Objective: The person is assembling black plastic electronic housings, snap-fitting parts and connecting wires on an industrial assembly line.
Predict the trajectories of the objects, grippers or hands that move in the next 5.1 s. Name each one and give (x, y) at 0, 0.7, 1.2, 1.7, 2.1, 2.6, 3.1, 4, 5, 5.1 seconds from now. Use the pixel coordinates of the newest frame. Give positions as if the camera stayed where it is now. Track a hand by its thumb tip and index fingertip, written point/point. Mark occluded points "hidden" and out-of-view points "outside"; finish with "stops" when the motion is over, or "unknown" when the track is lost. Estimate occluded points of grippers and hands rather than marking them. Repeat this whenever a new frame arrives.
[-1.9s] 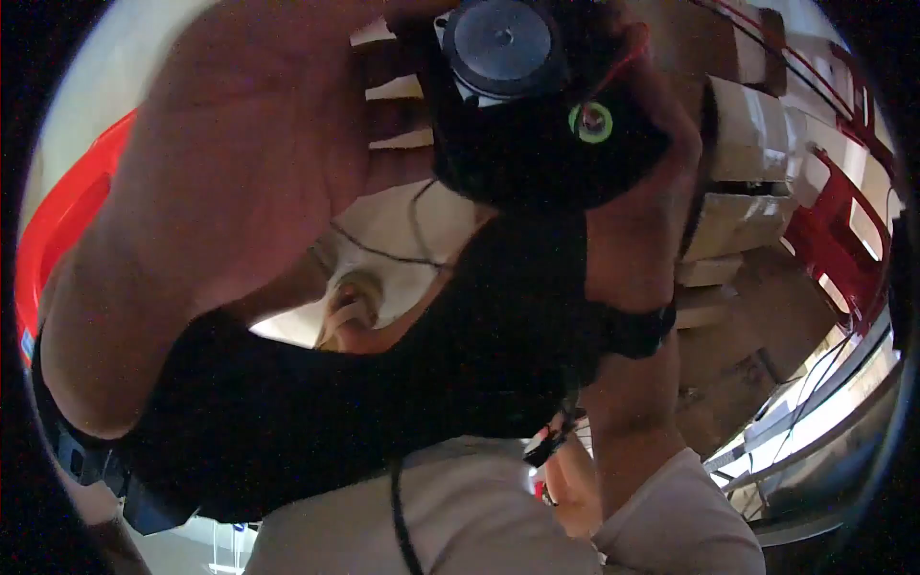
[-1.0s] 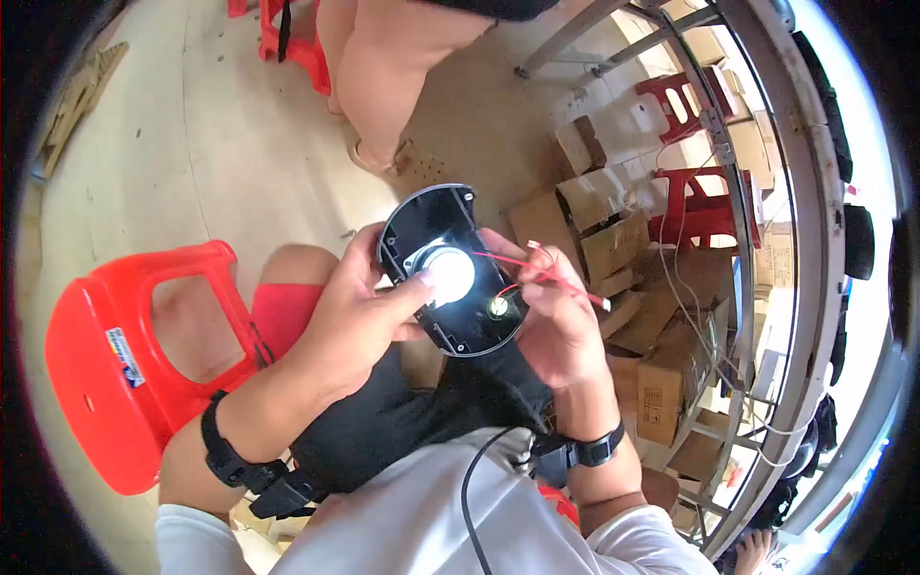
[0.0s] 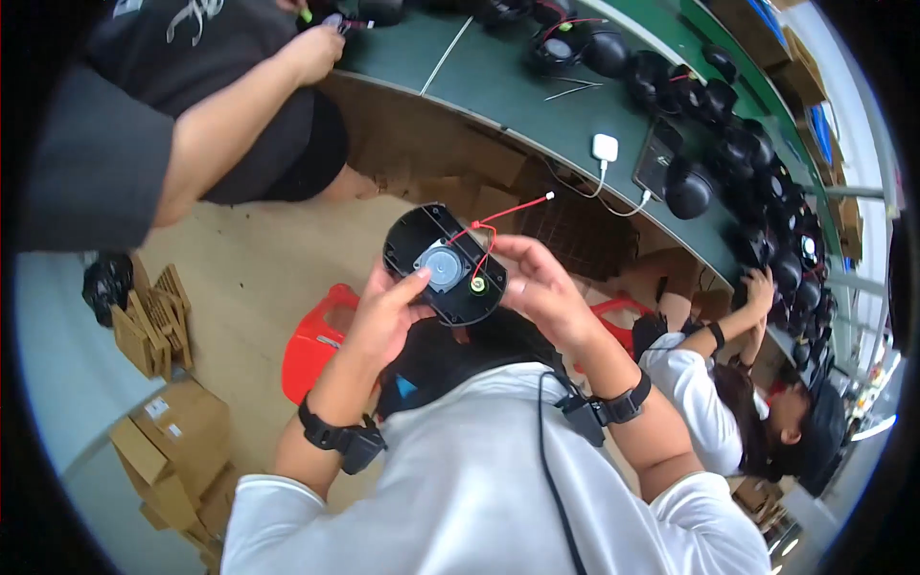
black housing half with speaker and red wires: (444, 264) (525, 213) (505, 162) (546, 128) (625, 90) (643, 93) (626, 102) (620, 130) (610, 134) (608, 139)
left hand: (424, 269)/(420, 241) (529, 222)/(505, 96) (509, 147)/(501, 111) (556, 101)/(545, 89) (630, 76)/(613, 60) (642, 85)/(631, 54) (630, 84)/(619, 54) (632, 106)/(618, 83) (618, 105)/(605, 92) (619, 107)/(607, 94)
right hand: (507, 283)/(495, 238) (565, 283)/(575, 213) (564, 199)/(553, 161) (623, 116)/(596, 113) (652, 55)/(631, 42) (672, 54)/(653, 58) (673, 73)/(648, 58) (639, 92)/(633, 86) (655, 144)/(655, 132) (659, 154)/(660, 139)

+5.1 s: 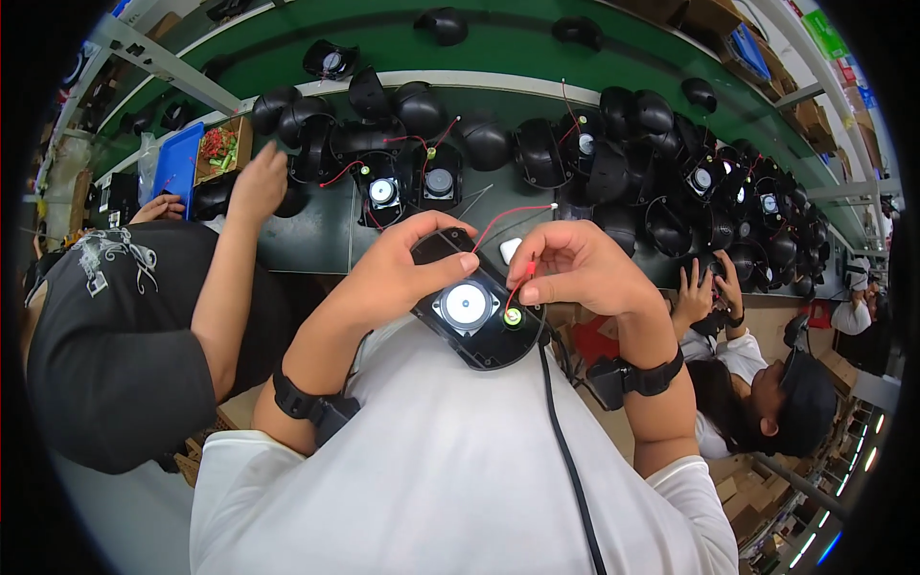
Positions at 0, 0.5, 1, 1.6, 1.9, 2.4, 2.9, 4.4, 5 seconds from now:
black housing half with speaker and red wires: (474, 299) (446, 273) (445, 258) (441, 274) (448, 272) (461, 267) (463, 266) (442, 249) (431, 232)
left hand: (478, 260)/(473, 237) (461, 243)/(452, 227) (460, 237)/(416, 208) (455, 251)/(437, 246) (468, 246)/(454, 238) (482, 238)/(471, 233) (483, 240)/(458, 233) (460, 278)/(435, 209) (448, 252)/(420, 198)
right hand: (521, 295)/(520, 278) (499, 301)/(495, 262) (470, 302)/(477, 259) (460, 307)/(469, 276) (491, 275)/(487, 272) (494, 278)/(495, 269) (501, 295)/(510, 283) (487, 282)/(482, 273) (478, 254)/(473, 247)

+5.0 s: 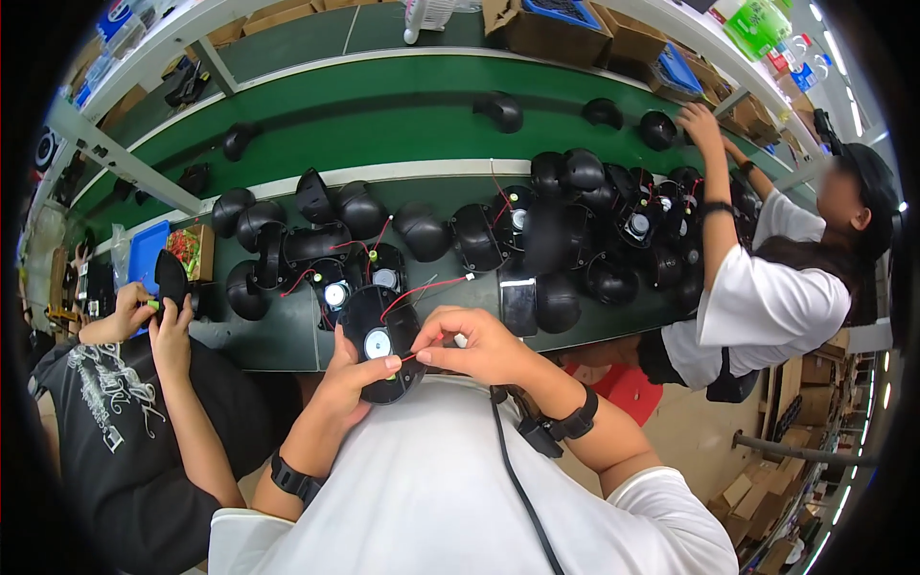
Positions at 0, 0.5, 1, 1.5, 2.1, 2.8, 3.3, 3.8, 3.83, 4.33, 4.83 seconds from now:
black housing half with speaker and red wires: (381, 344) (330, 350) (311, 387) (318, 393) (297, 354) (357, 354) (351, 356) (357, 365) (356, 368) (357, 363) (346, 342)
plain black housing half shell: (497, 111) (497, 111) (507, 105) (513, 124) (400, 220) (451, 403) (491, 415) (536, 424) (543, 424) (564, 404) (537, 389)
left hand: (396, 363)/(369, 307) (344, 362)/(316, 322) (326, 399)/(290, 360) (332, 403)/(298, 369) (323, 364)/(265, 320) (389, 371)/(323, 311) (386, 373)/(326, 317) (392, 386)/(327, 321) (392, 387)/(327, 322) (390, 384)/(328, 319) (376, 364)/(318, 301)
right hand: (423, 360)/(419, 353) (449, 267)/(449, 254) (502, 129)/(517, 108) (507, 135)/(542, 111) (488, 219)/(412, 205) (536, 446)/(453, 319) (583, 427)/(464, 348) (621, 382)/(484, 367) (621, 375)/(487, 367) (618, 347)/(500, 349) (601, 369)/(508, 347)

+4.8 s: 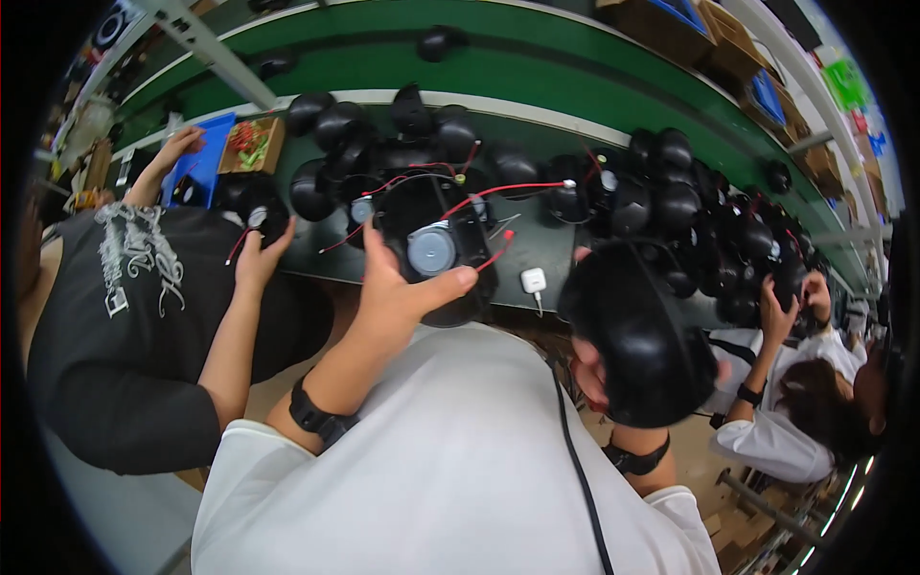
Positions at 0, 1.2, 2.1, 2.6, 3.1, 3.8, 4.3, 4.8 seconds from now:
black housing half with speaker and red wires: (434, 250) (440, 258) (452, 247) (456, 271) (451, 280) (440, 286) (445, 287) (441, 300)
plain black housing half shell: (637, 333) (595, 312) (501, 273) (493, 268) (490, 272) (495, 296) (499, 300) (504, 307)
left hand: (468, 277)/(408, 202) (472, 284)/(420, 212) (406, 231)/(439, 200) (405, 238)/(453, 213) (392, 240)/(448, 221) (406, 245)/(460, 245) (466, 295)/(430, 220) (455, 296)/(437, 228)
right hand: (690, 330)/(598, 293) (646, 338)/(570, 270) (481, 344)/(547, 237) (471, 336)/(531, 237) (519, 359)/(583, 253) (492, 375)/(510, 251) (498, 370)/(514, 246) (550, 286)/(513, 252)

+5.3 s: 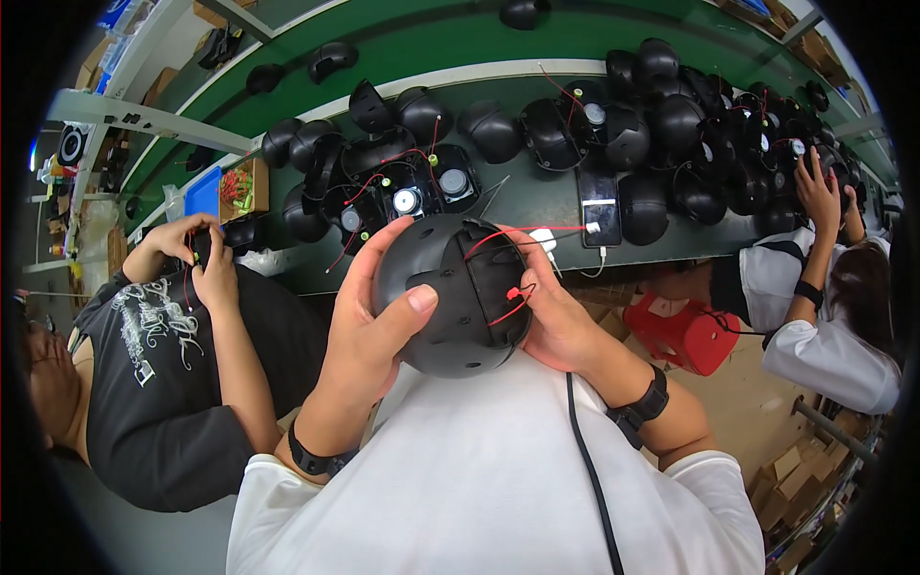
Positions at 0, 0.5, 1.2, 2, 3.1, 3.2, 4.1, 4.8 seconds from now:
black housing half with speaker and red wires: (423, 298) (432, 303) (420, 298) (423, 298) (439, 292) (442, 292) (430, 309) (431, 313)
plain black housing half shell: (489, 293) (499, 299) (487, 299) (491, 299) (506, 295) (510, 296) (502, 310) (503, 312)
left hand: (429, 290)/(413, 224) (440, 300)/(424, 228) (356, 303)/(413, 230) (408, 294)/(420, 226) (418, 282)/(433, 214) (423, 284)/(435, 215) (407, 324)/(416, 228) (402, 329)/(416, 232)
right hand: (536, 270)/(492, 229) (543, 277)/(497, 226) (517, 275)/(490, 230) (483, 390)/(503, 219) (489, 385)/(518, 220) (491, 383)/(519, 221) (492, 414)/(515, 231) unknown

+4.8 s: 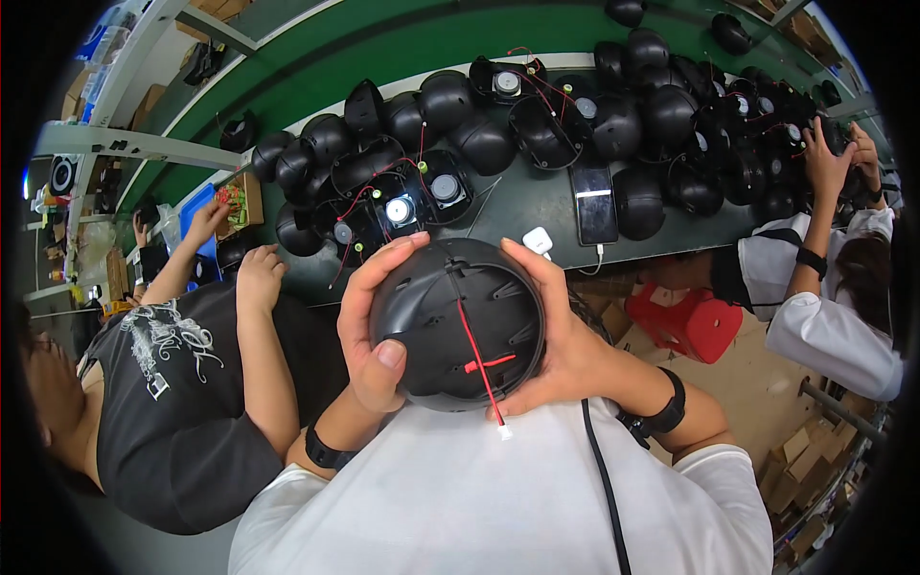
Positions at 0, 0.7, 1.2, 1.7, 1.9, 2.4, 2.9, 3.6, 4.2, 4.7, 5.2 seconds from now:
black housing half with speaker and red wires: (424, 325) (429, 332) (426, 366) (420, 365) (420, 366) (422, 363) (428, 356) (434, 363) (438, 361) (434, 351) (438, 346)
plain black housing half shell: (497, 321) (503, 332) (499, 363) (496, 363) (496, 364) (502, 360) (509, 353) (511, 361) (514, 361) (510, 353) (510, 344)
left hand: (395, 343)/(406, 242) (397, 357)/(416, 249) (400, 409)/(410, 293) (389, 398)/(401, 290) (390, 400)/(401, 292) unknown

